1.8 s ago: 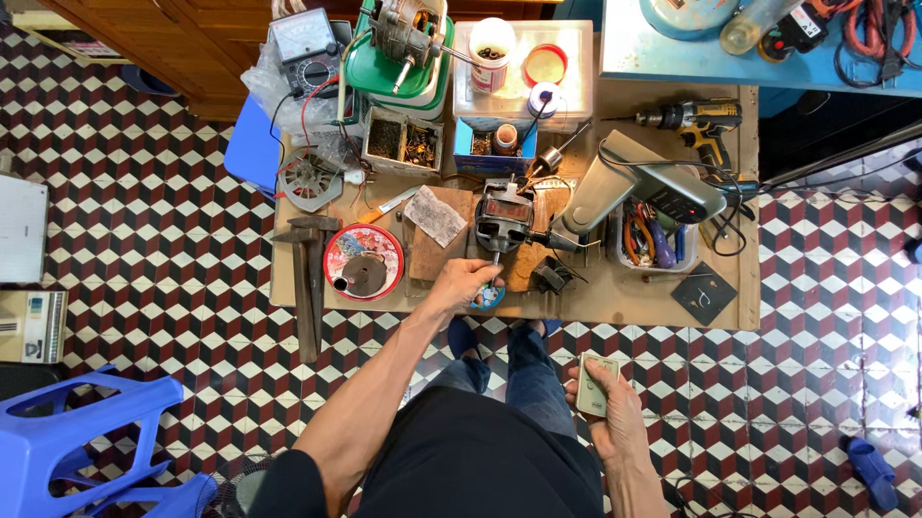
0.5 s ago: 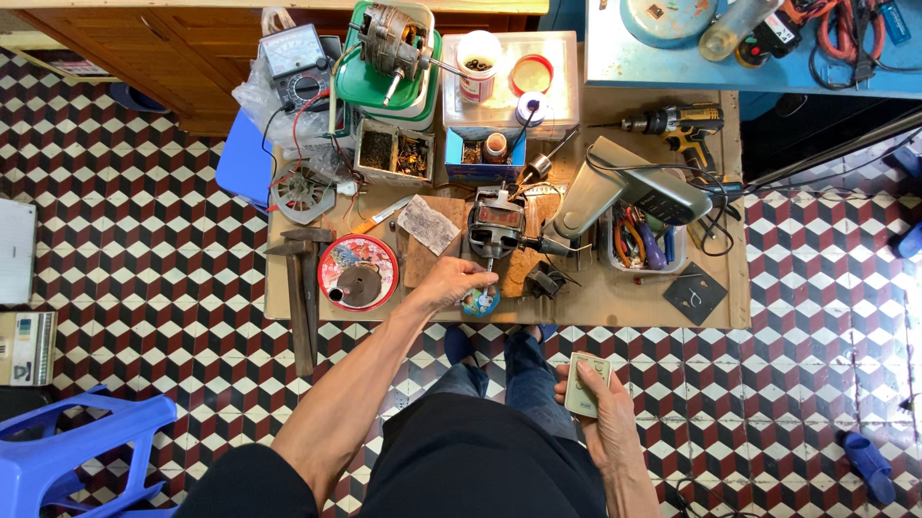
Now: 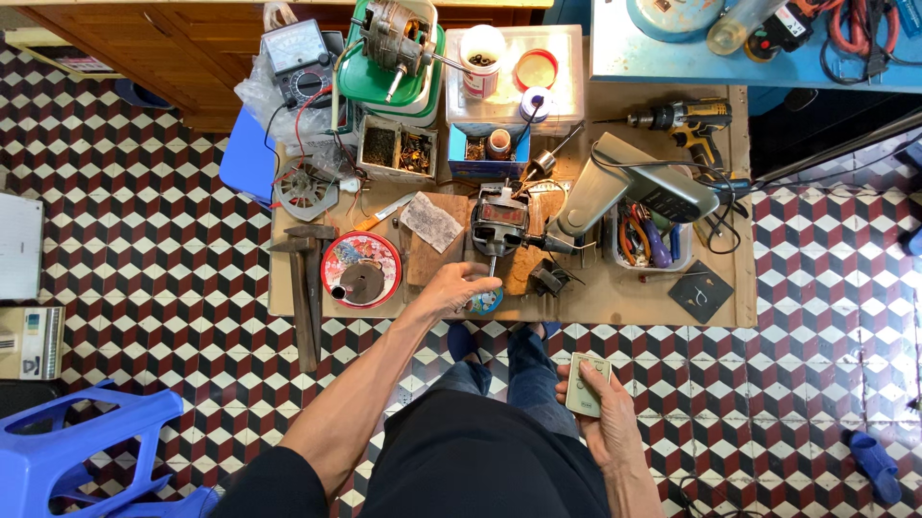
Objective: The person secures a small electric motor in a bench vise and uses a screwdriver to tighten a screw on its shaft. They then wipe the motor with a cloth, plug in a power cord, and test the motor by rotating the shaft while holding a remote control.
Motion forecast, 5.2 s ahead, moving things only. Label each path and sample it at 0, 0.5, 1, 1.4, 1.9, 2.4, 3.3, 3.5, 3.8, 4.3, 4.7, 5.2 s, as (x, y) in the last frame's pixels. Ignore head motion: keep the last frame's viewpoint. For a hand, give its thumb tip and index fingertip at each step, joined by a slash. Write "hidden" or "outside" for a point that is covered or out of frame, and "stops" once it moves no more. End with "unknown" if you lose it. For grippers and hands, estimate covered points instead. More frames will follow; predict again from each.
small yellow remote control: (586, 384) (585, 387) (586, 385) (594, 388) (596, 387) (605, 381) (595, 388) (595, 392) (593, 393) (585, 379) (609, 369) (603, 371)
left hand: (498, 281)/(488, 272) (512, 286)/(483, 280) (499, 274)/(499, 273) (496, 276)/(499, 281) (501, 280)/(491, 270) (497, 276)/(498, 283) (497, 289)/(495, 298) (490, 287)/(503, 291) (492, 289)/(502, 294) (495, 289)/(491, 292) (494, 285)/(488, 287) (495, 282)/(487, 285)
right hand: (587, 366)/(576, 360) (587, 367)/(575, 362) (585, 365)/(574, 362) (593, 366)/(580, 363) (596, 365)/(584, 364) (603, 363)/(595, 360) (594, 369)/(584, 364) (595, 372)/(584, 368) (593, 374)/(582, 371) (584, 361)/(575, 360) (609, 350)/(602, 349) (604, 352)/(596, 349)

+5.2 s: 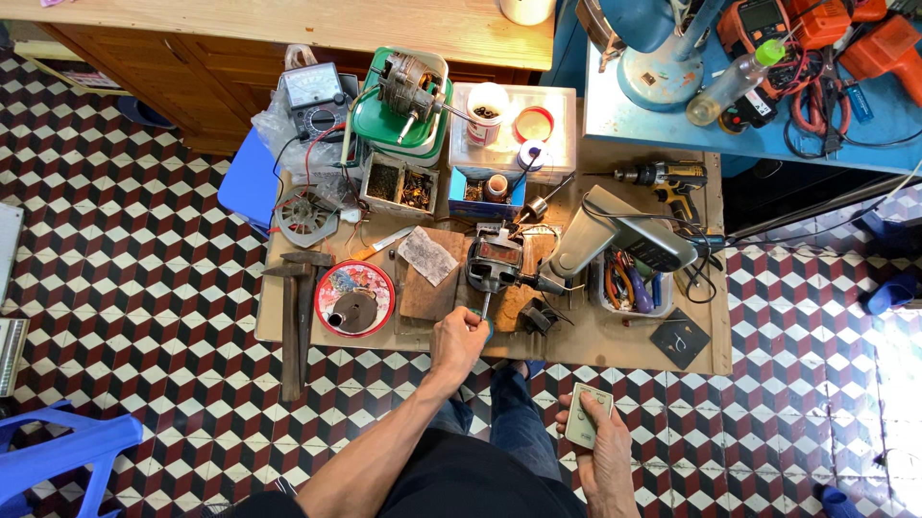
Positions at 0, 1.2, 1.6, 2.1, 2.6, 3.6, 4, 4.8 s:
small yellow remote control: (588, 416) (615, 361) (635, 157) (601, 92) stops
left hand: (485, 321)/(476, 324) (493, 312)/(494, 319) (471, 307)/(479, 316) (450, 327)/(468, 332) (455, 338)/(472, 338) (449, 325)/(473, 336) (448, 319)/(472, 333) (456, 311)/(464, 321)
right hand: (588, 397)/(580, 393) (612, 339)/(602, 338) (628, 155)/(613, 155) (611, 148)/(613, 142) (570, 251)/(562, 258) (559, 249)/(553, 255) (556, 242)/(551, 250) (556, 234)/(551, 241)

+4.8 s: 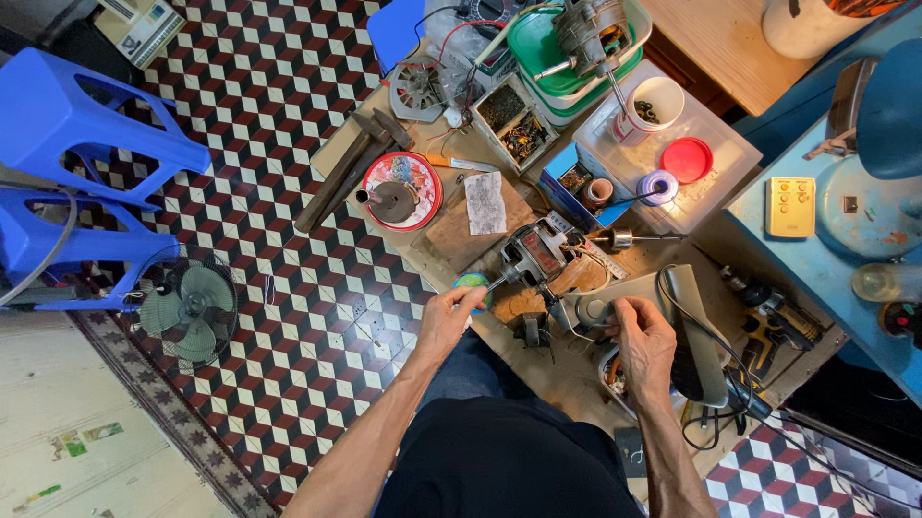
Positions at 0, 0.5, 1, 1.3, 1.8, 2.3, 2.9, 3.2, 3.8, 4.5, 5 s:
crumpled white cloth: hidden hidden hidden hidden hidden hidden (476, 321) (521, 333) (538, 347) (497, 340) (520, 356)
left hand: (480, 292)/(481, 304) (492, 288)/(492, 288) (500, 302)/(483, 287) (497, 294)/(487, 296) (497, 288)/(485, 289) (469, 259)/(469, 270) (482, 292)/(486, 300) (523, 323)/(526, 317) (547, 346)/(556, 333) (492, 304)/(507, 324) (524, 331)/(538, 328)
right hand: (622, 303)/(613, 303) (624, 302)/(615, 303) (624, 303)/(615, 304) (626, 305)/(615, 306) (623, 301)/(613, 301) (611, 312)/(598, 315) (656, 331)/(627, 332) (605, 354)/(608, 335) (577, 354)/(569, 351) (614, 344)/(616, 331) (530, 371)/(545, 329)

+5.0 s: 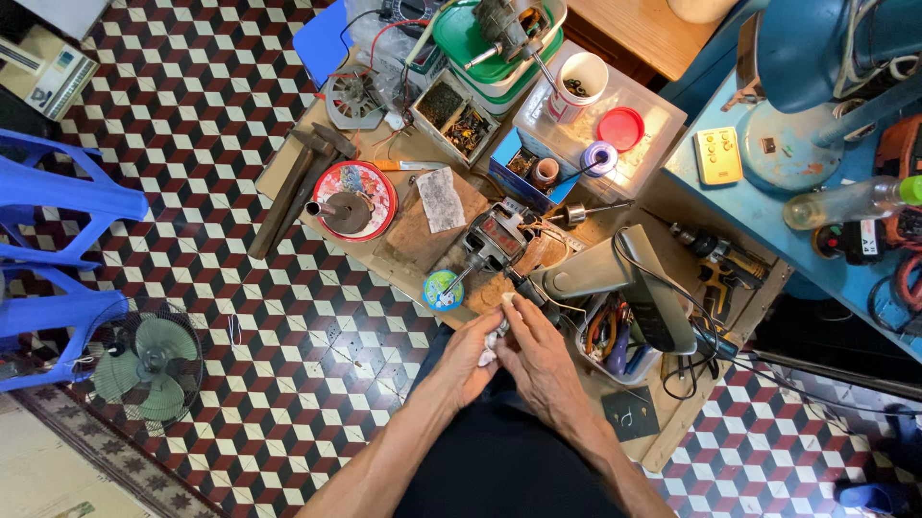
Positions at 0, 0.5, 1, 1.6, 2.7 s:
crumpled white cloth: (494, 337) (507, 335) (528, 296) hidden hidden
left hand: (494, 313)/(507, 308) (501, 313)/(519, 313) (510, 299)/(528, 322) (512, 259)/(511, 244) (462, 208)/(456, 232)
right hand: (506, 348)/(513, 305) (516, 319)/(516, 294) (530, 304)/(527, 280) (538, 263)/(482, 256) (585, 433)/(567, 411)

